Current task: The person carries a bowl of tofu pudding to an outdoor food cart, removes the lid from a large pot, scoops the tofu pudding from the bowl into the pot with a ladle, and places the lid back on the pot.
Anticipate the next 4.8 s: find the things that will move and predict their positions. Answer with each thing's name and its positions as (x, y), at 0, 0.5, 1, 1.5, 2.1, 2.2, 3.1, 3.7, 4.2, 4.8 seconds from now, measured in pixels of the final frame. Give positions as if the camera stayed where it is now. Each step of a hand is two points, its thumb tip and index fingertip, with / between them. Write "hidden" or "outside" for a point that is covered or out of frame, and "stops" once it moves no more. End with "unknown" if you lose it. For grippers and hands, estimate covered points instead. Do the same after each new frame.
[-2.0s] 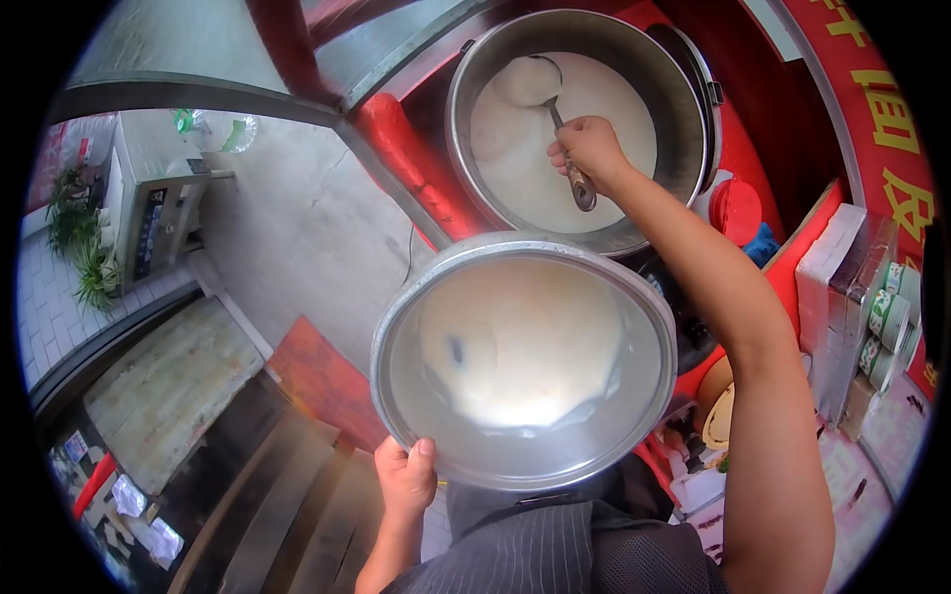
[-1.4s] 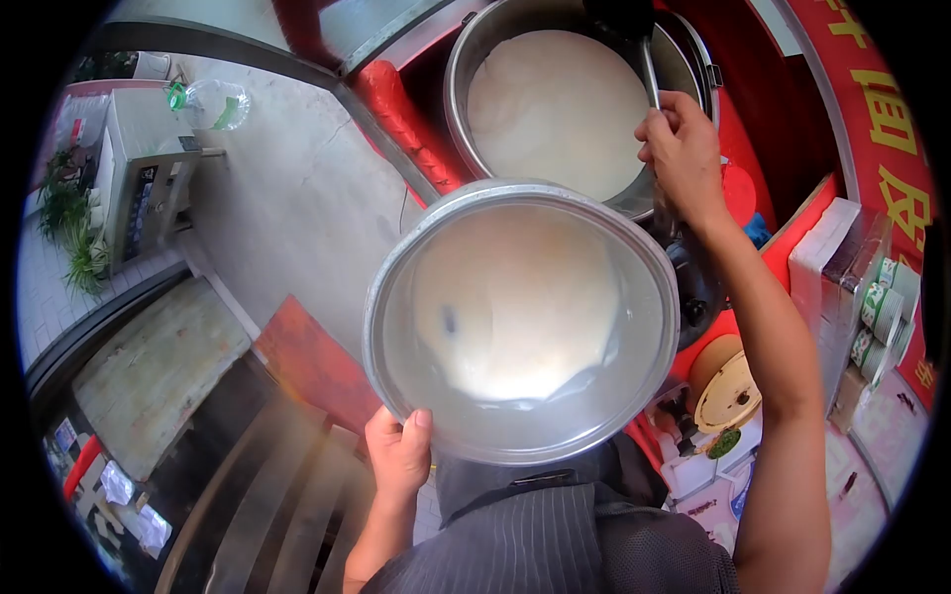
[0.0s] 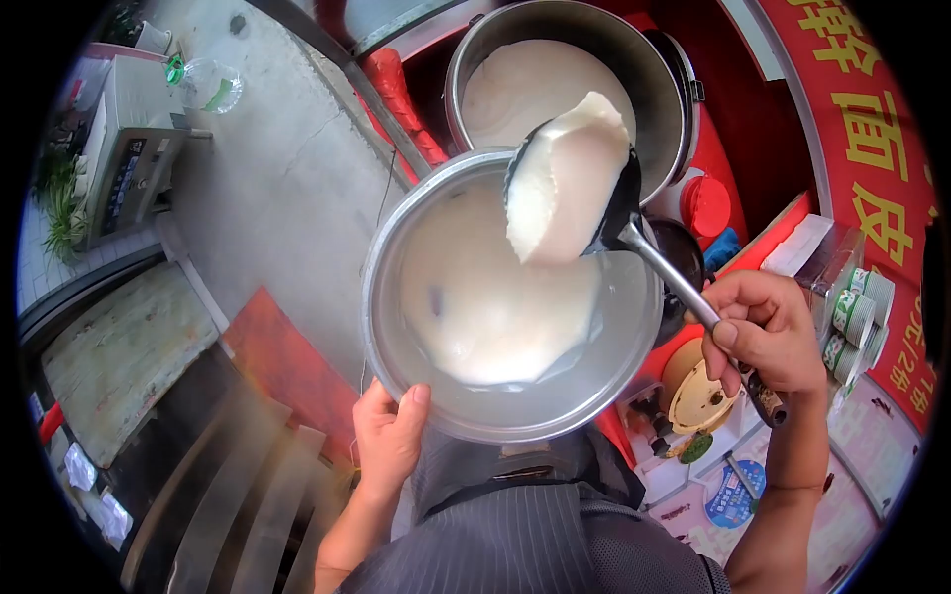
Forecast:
metal bowl of tofu pudding: (511, 297) (499, 318) (499, 319) (501, 316) (517, 291) (516, 293) (520, 290) (517, 301) (517, 302) (523, 288)
black ladle with metal handle: (651, 255) (611, 148) (540, 158) (562, 133) (604, 292) (577, 311) (593, 333) (629, 122) (577, 117) (742, 153)
left hand: (419, 386)/(426, 379) (421, 405)/(424, 404) (420, 406)/(423, 403) (419, 404)/(421, 401) (437, 385)/(437, 380) (439, 387)/(440, 379) (436, 392)/(445, 385) (424, 391)/(428, 383) (423, 390)/(427, 383) (435, 383)/(440, 374)
right hand: (717, 327)/(696, 314) (626, 164)/(621, 173) (545, 162)/(543, 171) (575, 159)/(575, 166) (648, 365)/(644, 345) (626, 368)/(625, 353) (669, 377)/(648, 375) (649, 141)/(644, 148) (584, 137)/(582, 143) (744, 247)/(737, 224)

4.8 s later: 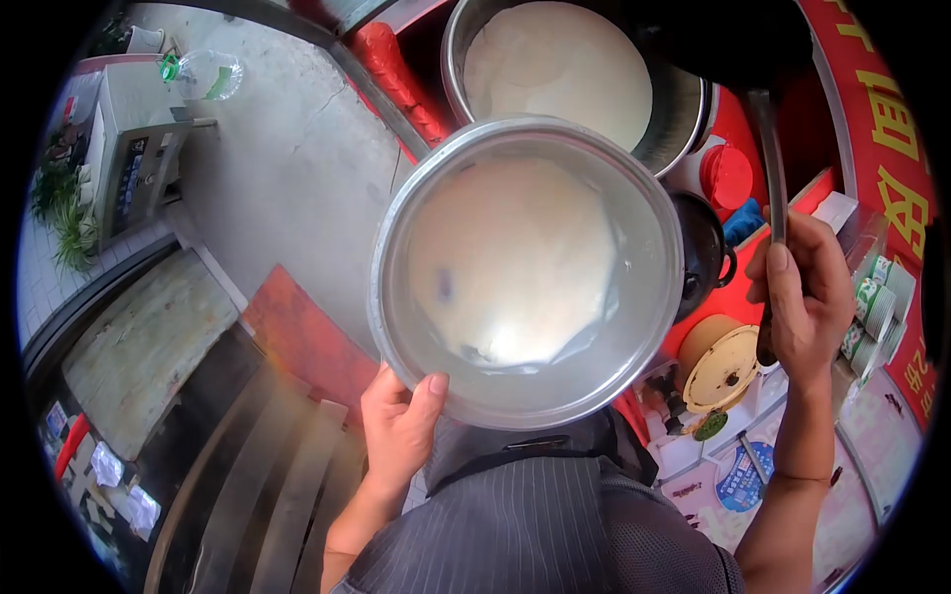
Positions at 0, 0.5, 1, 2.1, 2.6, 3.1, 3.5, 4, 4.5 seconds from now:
black ladle with metal handle: (767, 134) (617, 289) (590, 352) (613, 45) (751, 130) (652, 261) (602, 321) (656, 275) (668, 115)
left hand: (435, 373)/(442, 362) (447, 369)/(460, 361) (446, 373)/(458, 366) (432, 379)/(435, 364) (444, 371)/(454, 360) (456, 359)/(468, 348) (460, 356)/(470, 343) (443, 366)/(454, 361) (420, 382)/(428, 376)
right hand: (765, 241)/(759, 214) (665, 343)/(666, 330) (662, 381)/(644, 382) (628, 68)/(628, 71) (753, 238)/(752, 208) (686, 326)/(695, 322) (648, 360)/(641, 353) (727, 333)/(707, 330) (684, 128)/(678, 136)

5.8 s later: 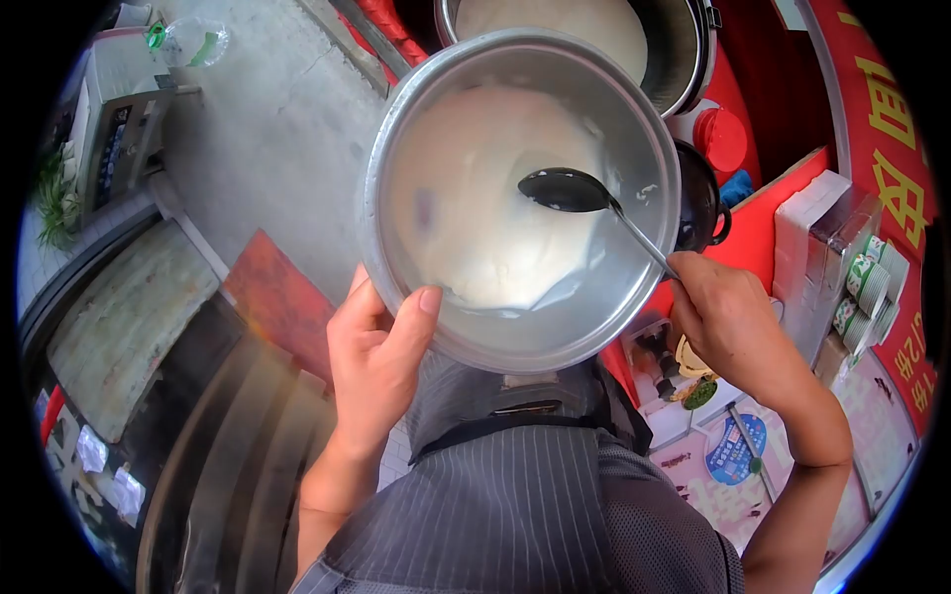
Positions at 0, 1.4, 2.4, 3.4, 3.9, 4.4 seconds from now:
metal bowl of tofu pudding: (520, 200) (333, 217) (350, 232) (333, 284) (346, 285) (367, 252)
black ladle with metal handle: (630, 224) (696, 55) (670, 8) (434, 280) (427, 313) (604, 124)
left hand: (429, 293)/(438, 279) (245, 343)/(257, 320) (275, 332)/(282, 314) (282, 336)/(291, 324) (287, 336)/(293, 319) (305, 311)/(313, 305)
right hand: (680, 294)/(684, 272) (734, 97)/(721, 102) (684, 59)/(685, 53) (482, 295)/(489, 288) (476, 320)/(478, 325) (645, 160)/(634, 166)

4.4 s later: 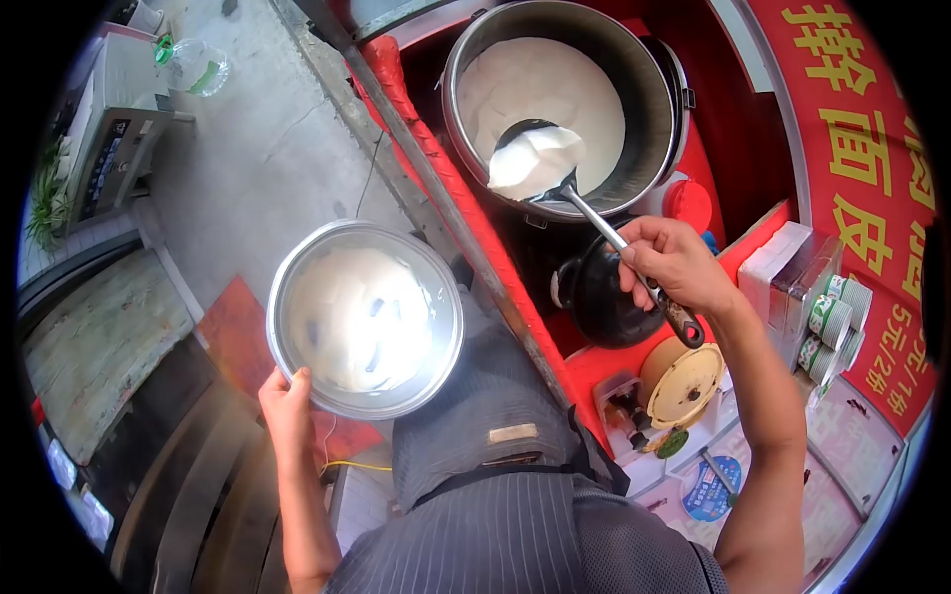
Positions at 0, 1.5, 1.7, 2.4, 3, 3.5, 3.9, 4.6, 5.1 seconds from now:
metal bowl of tofu pudding: (366, 319) (367, 321) (363, 333) (363, 365) (373, 367) (380, 334) (374, 319) (376, 316) (363, 337)
black ladle with metal handle: (591, 217) (527, 263) (453, 310) (438, 338) (441, 380) (602, 228) (622, 174) (587, 180) (439, 302)
left hand: (304, 372)/(311, 367) (309, 362)/(318, 352) (299, 356)/(310, 344) (301, 346)/(311, 345) (310, 343)/(319, 340) (306, 340)/(318, 332) (302, 330)/(313, 330) (304, 320)/(315, 321) (298, 312)/(308, 315)
right hand: (625, 249)/(615, 253) (571, 323)/(561, 301) (507, 345)/(499, 333) (478, 350)/(475, 344) (476, 383)/(480, 386) (643, 264)/(633, 267) (632, 188)/(631, 196) (617, 258)/(608, 239) (477, 339)/(481, 335)

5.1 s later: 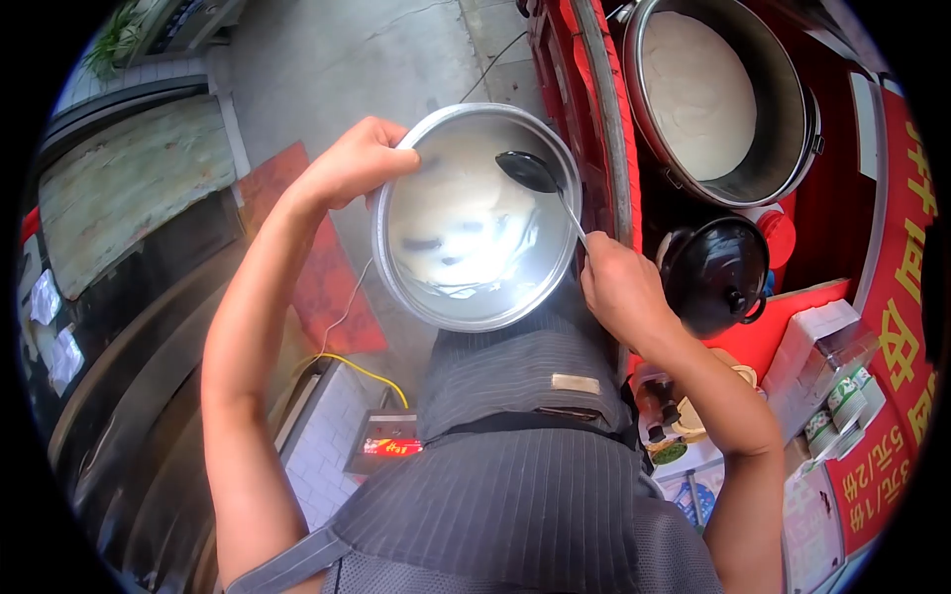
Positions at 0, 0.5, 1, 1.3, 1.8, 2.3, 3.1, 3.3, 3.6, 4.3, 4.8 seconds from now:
metal bowl of tofu pudding: (475, 217) (495, 197) (485, 207) (461, 214) (473, 198) (470, 188) (489, 170) (482, 158) (478, 157) (467, 164) (474, 167)
black ladle with metal handle: (569, 212) (553, 234) (499, 248) (526, 264) (758, 178) (757, 139) (784, 154) (585, 195) (516, 184) (467, 188) (692, 190)
left hand: (413, 163)/(418, 172) (422, 208)/(432, 209) (409, 222)/(416, 233) (371, 242)/(382, 248) (387, 223)/(399, 226) (386, 212)/(399, 214) (410, 208)/(419, 213) (416, 215)/(425, 216) (422, 228)/(430, 225) (404, 226)/(413, 226) (401, 213)/(407, 221)
right hand: (594, 264)/(599, 262) (563, 261)/(560, 269) (531, 270)/(520, 270) (571, 300)/(556, 302) (763, 212)/(750, 207) (756, 151)/(748, 150) (762, 205)/(759, 182) (602, 256)/(590, 238) (513, 209)/(511, 205) (483, 225)/(473, 215) (714, 255)/(697, 239)

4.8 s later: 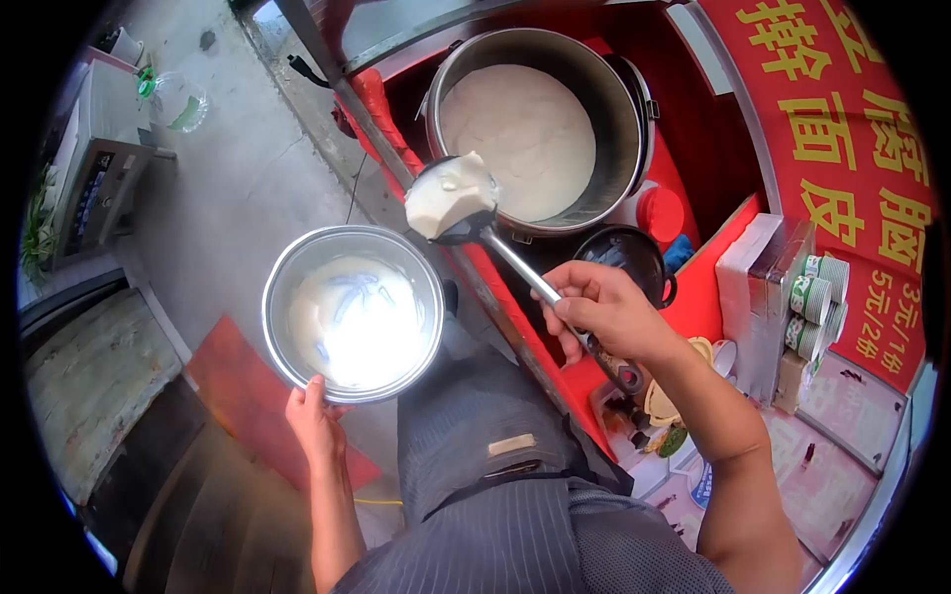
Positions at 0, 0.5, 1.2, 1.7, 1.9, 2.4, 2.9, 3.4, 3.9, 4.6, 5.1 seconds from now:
metal bowl of tofu pudding: (354, 313) (362, 314) (357, 307) (355, 313) (359, 321) (357, 328) (363, 325) (365, 321) (372, 315) (360, 322) (359, 334)
black ladle with metal handle: (513, 260) (604, 174) (560, 187) (379, 314) (367, 328) (380, 350) (595, 203) (601, 188) (589, 196) (422, 327) (403, 332)
left hand: (315, 376)/(323, 379) (321, 371)/(328, 371) (325, 368)/(333, 365) (336, 372)/(340, 364) (334, 374)/(340, 367) (319, 385)/(330, 380) (320, 375)/(328, 385) (323, 370)/(333, 373) (327, 366)/(337, 366) (322, 378)/(336, 373) (320, 391)/(333, 385)
right hand: (556, 304)/(538, 297) (616, 187)/(611, 193) (576, 262)/(570, 242) (392, 335)/(398, 331) (387, 347)/(390, 343) (423, 369)/(412, 365) (639, 232)/(623, 229) (629, 197)/(624, 201) (613, 209)/(616, 214) (463, 361)/(462, 350) (438, 358)/(441, 353)

